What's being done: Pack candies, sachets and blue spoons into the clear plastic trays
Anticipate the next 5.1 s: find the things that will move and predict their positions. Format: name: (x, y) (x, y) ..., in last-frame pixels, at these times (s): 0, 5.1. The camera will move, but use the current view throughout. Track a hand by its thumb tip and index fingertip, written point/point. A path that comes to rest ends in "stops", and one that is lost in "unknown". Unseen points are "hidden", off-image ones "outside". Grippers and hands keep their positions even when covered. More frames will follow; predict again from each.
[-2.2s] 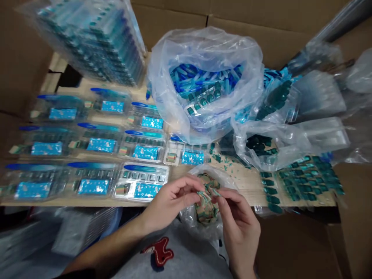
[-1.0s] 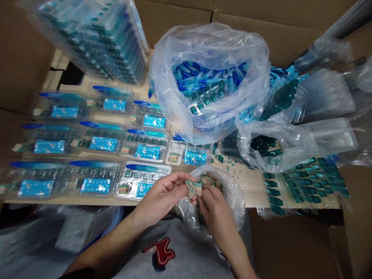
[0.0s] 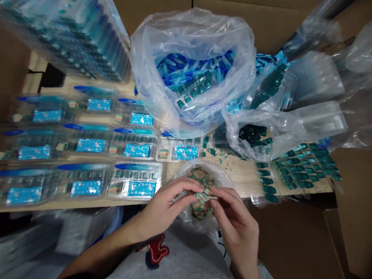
left hand: (195, 195)/(204, 193) (54, 184)/(56, 181)

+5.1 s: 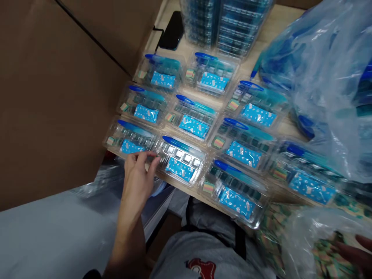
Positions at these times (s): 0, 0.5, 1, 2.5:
left hand: (157, 158)/(156, 154) (239, 211)/(242, 208) unknown

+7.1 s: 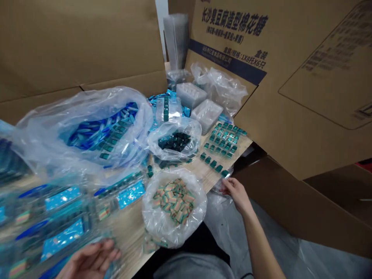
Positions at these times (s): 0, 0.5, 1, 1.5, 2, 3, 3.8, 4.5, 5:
clear plastic tray with a row of green candies: (216, 166) (221, 174) (208, 175) (160, 200) (166, 197) (178, 198) (172, 193) (172, 190) (161, 186)
right hand: (223, 177)/(222, 181) (233, 187)/(236, 192) (222, 209)/(211, 186) (200, 194)/(171, 191) (195, 200)/(184, 186) (192, 220)/(195, 197) (176, 227)/(173, 217) (178, 219)/(177, 224) (183, 217)/(181, 219)

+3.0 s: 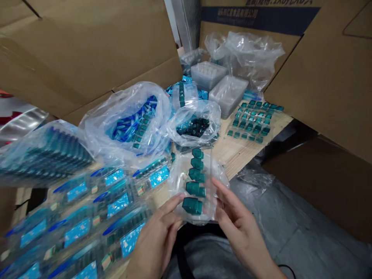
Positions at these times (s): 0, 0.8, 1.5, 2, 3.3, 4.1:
clear plastic tray with a row of green candies: (196, 180) (191, 175) (191, 173) (181, 169) (160, 167) (140, 168)
clear plastic tray with a row of green candies: hidden hidden hidden (197, 181) (197, 173) (193, 173)
left hand: (177, 219)/(183, 220) (173, 214)/(182, 214) (177, 212)/(185, 213) (164, 208)/(169, 209) (134, 204)/(136, 206) (113, 203)/(115, 205)
right hand: (212, 202)/(213, 179) (196, 206)/(193, 197) (199, 200)/(197, 204) (204, 199)/(202, 200) (198, 154)/(195, 155) (189, 157)/(185, 155)

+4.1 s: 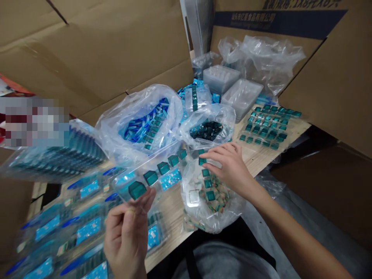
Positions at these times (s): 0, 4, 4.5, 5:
clear plastic tray with a row of green candies: (158, 171) (206, 170) (176, 183) (111, 268)
right hand: (204, 162)/(200, 159) (254, 172)/(255, 157) (212, 183)/(214, 164) (161, 245)/(160, 230)

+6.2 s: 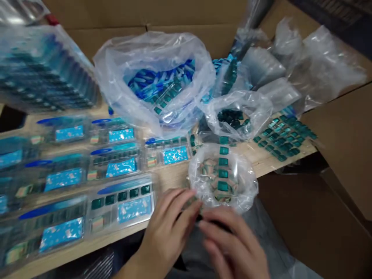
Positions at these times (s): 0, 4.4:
clear plastic tray with a row of green candies: (270, 148) (274, 166)
right hand: (206, 237)/(197, 228) (292, 173)/(287, 179)

